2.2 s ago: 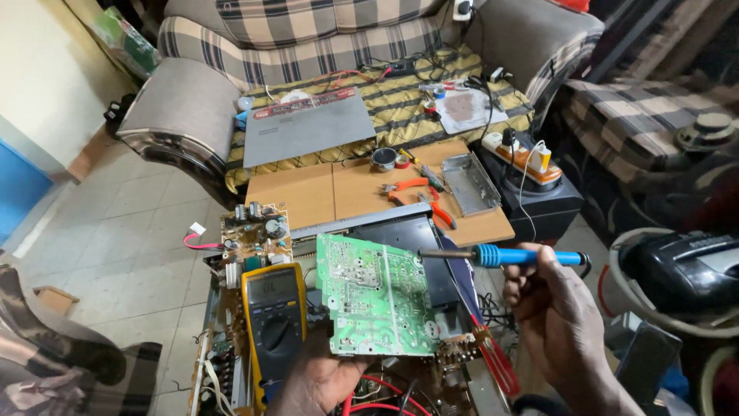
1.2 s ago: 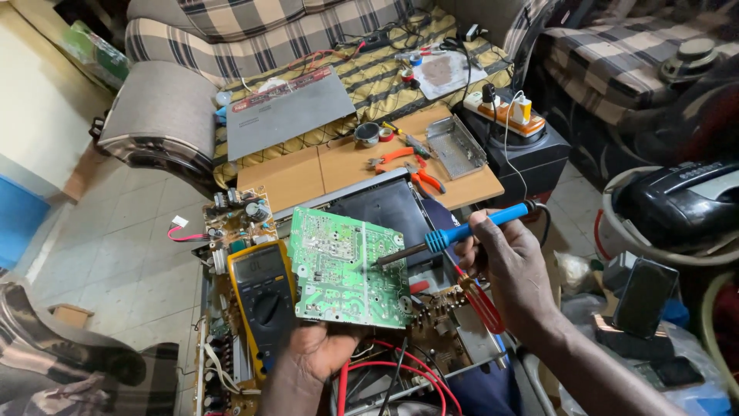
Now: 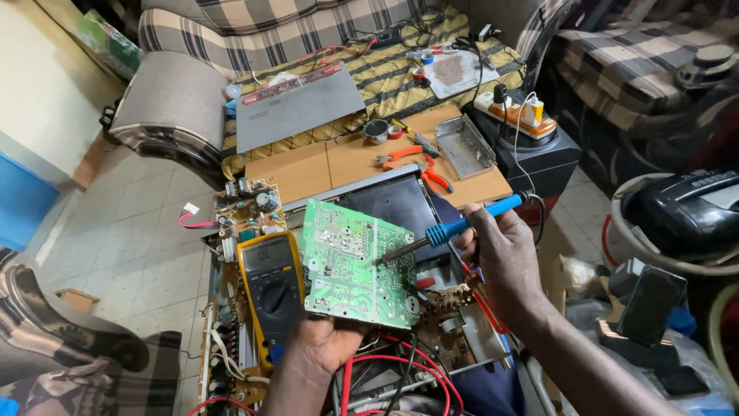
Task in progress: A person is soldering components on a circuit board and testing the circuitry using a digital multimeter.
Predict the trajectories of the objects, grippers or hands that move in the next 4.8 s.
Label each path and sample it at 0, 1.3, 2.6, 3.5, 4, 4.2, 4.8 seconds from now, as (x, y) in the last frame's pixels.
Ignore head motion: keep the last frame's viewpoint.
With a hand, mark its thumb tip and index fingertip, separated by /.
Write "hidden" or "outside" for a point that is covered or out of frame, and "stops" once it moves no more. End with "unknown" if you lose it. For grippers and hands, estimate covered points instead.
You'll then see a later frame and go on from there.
left hand: (339, 299)/(356, 286) (339, 298)/(353, 286) (342, 301)/(351, 294) (343, 302)/(348, 299) (341, 309)/(344, 307) stops

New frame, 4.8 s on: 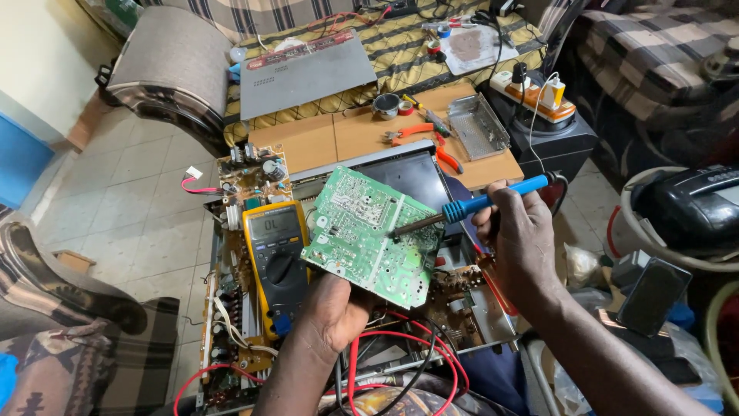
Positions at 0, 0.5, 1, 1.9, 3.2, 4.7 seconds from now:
blue soldering iron: (469, 208) (469, 207) (469, 208) (464, 209) (461, 201) (455, 182)
left hand: (350, 280)/(349, 280) (350, 280)/(347, 282) (352, 281)/(347, 283) (353, 287)/(343, 290) (361, 293)/(347, 299) (340, 313)/(327, 289)

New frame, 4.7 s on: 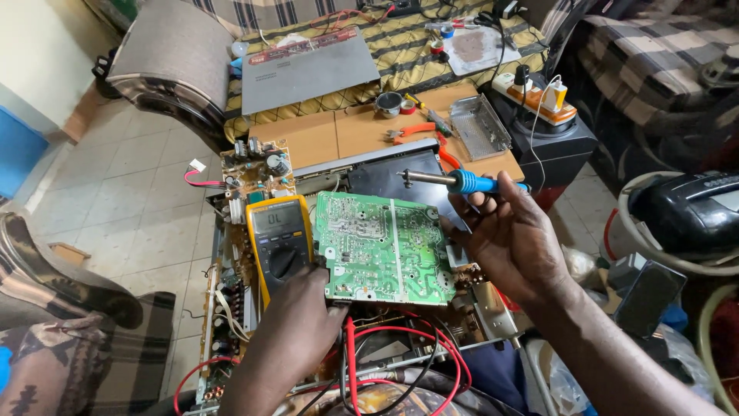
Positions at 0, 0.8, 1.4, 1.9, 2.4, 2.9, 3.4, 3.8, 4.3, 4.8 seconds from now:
green circuit board: (382, 248) (381, 257) (376, 265) stops
blue soldering iron: (464, 181) (463, 184) (457, 191) (462, 186) (469, 181) (469, 186) (469, 185) (469, 185) (515, 171) (514, 174)
black cylindrical capacitor: hidden hidden hidden (303, 276) (320, 278) (325, 278) (252, 252) (243, 280) (271, 306) (298, 330)
left hand: (345, 310)/(331, 286) (325, 298)/(322, 317) (286, 278)/(296, 268) (313, 290)/(322, 255) (327, 291)/(329, 264) (336, 296)/(328, 271) (238, 265)/(258, 227) (226, 295)/(237, 251) (357, 394)/(375, 380) (309, 284)/(317, 290)
right hand: (504, 176)/(488, 195) (502, 178)/(490, 199) (494, 183)/(488, 211) (500, 179)/(490, 202) (508, 177)/(494, 194) (507, 177)/(495, 193) (507, 177)/(495, 193) (504, 177)/(495, 195) (553, 177)/(540, 185) (550, 179)/(540, 190)

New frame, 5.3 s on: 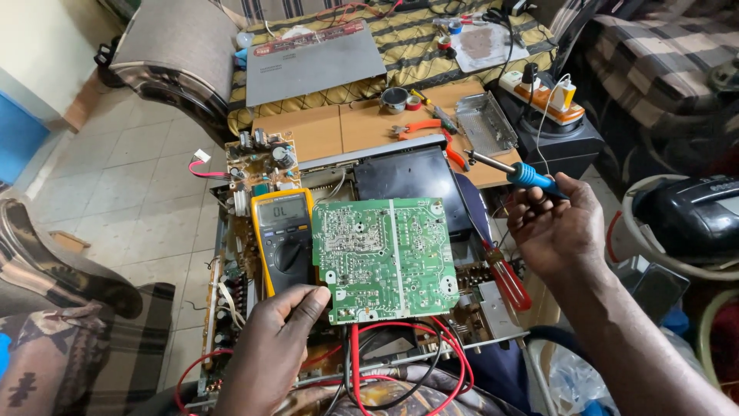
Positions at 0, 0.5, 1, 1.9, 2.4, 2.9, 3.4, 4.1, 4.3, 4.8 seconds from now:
green circuit board: (383, 259) (391, 256) (395, 214) (404, 191) stops
red toothbrush: hidden hidden hidden (393, 260) (393, 260) (393, 260) (393, 260) (395, 258) (396, 256) (366, 265)
left hand: (324, 290)/(335, 308) (346, 286)/(341, 297) (340, 242)/(338, 243) (359, 219)/(360, 223) (371, 219)/(367, 225) (344, 218)/(351, 225) (452, 301)/(456, 266) (378, 274)/(378, 265) (378, 275)/(381, 267) (347, 276)/(342, 278)
right hand: (556, 180)/(547, 187) (557, 180)/(545, 186) (564, 177)/(548, 183) (555, 178)/(538, 180) (552, 180)/(535, 181) (548, 179)/(536, 185) (549, 179)/(541, 187) (549, 179)/(539, 186) (556, 177)/(550, 182) (563, 162)/(544, 170)

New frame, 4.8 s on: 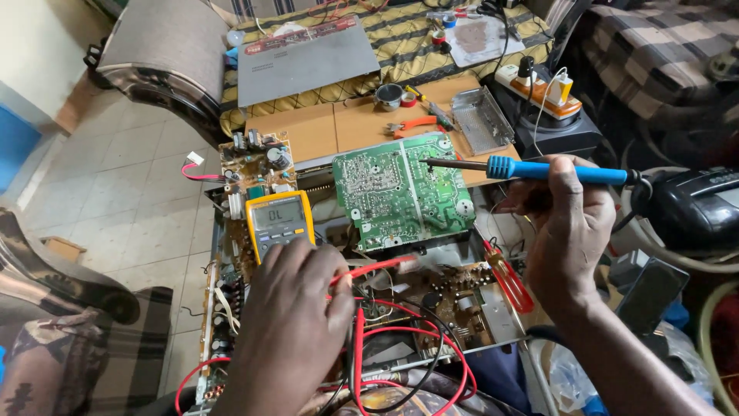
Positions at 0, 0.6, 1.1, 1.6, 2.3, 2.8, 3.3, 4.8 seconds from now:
blue soldering iron: (525, 170) (526, 190) (506, 189) (500, 189) (549, 175) (550, 171) (554, 172) (601, 160)
red toothbrush: (361, 270) (336, 219) (356, 207) (357, 210) (391, 222) (389, 231) (371, 224) (442, 258)
left hand: (343, 282)/(338, 284) (321, 249)/(321, 229) (348, 235)/(344, 199) (353, 231)/(353, 197) (381, 243)/(386, 198) (382, 246)/(394, 221) (366, 242)/(374, 226) (451, 266)/(435, 272)
right hand: (562, 161)/(542, 169) (545, 175)/(549, 179) (512, 180)/(515, 177) (509, 182)/(511, 170) (569, 166)/(569, 175) (573, 163)/(571, 172) (578, 162)/(569, 175) (629, 153)/(620, 163)

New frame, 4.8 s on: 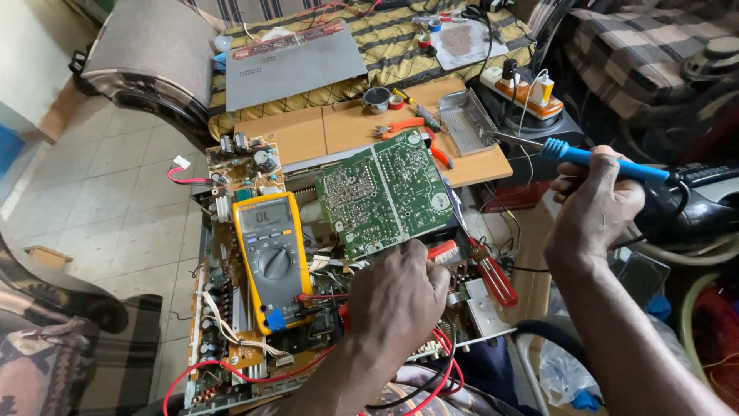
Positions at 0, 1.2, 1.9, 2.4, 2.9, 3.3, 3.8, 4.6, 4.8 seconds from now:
green circuit board: (383, 194) (385, 187) (398, 219) (395, 228) stops
blue soldering iron: (577, 156) (518, 177) (524, 179) (523, 197) (543, 223) (523, 240) (511, 241) (553, 224) (560, 221)
red toothbrush: (427, 255) (427, 265) (427, 265) (388, 279) (352, 239) (357, 244) (370, 252) (421, 271) (388, 252)
left hand: (436, 262)/(421, 269) (413, 250)/(418, 231) (406, 284)/(415, 284) (394, 280)/(390, 268) (356, 251)/(352, 223) (360, 262)/(355, 235) (371, 265)/(368, 243) (413, 289)/(414, 277) (392, 285)/(389, 272)
right hand: (603, 149)/(595, 159) (540, 164)/(543, 170) (544, 169)/(544, 172) (546, 184)/(545, 183) (568, 221)/(568, 216) (535, 240)/(538, 235) (523, 238)/(526, 233) (571, 224)/(569, 220) (581, 222)/(578, 215)

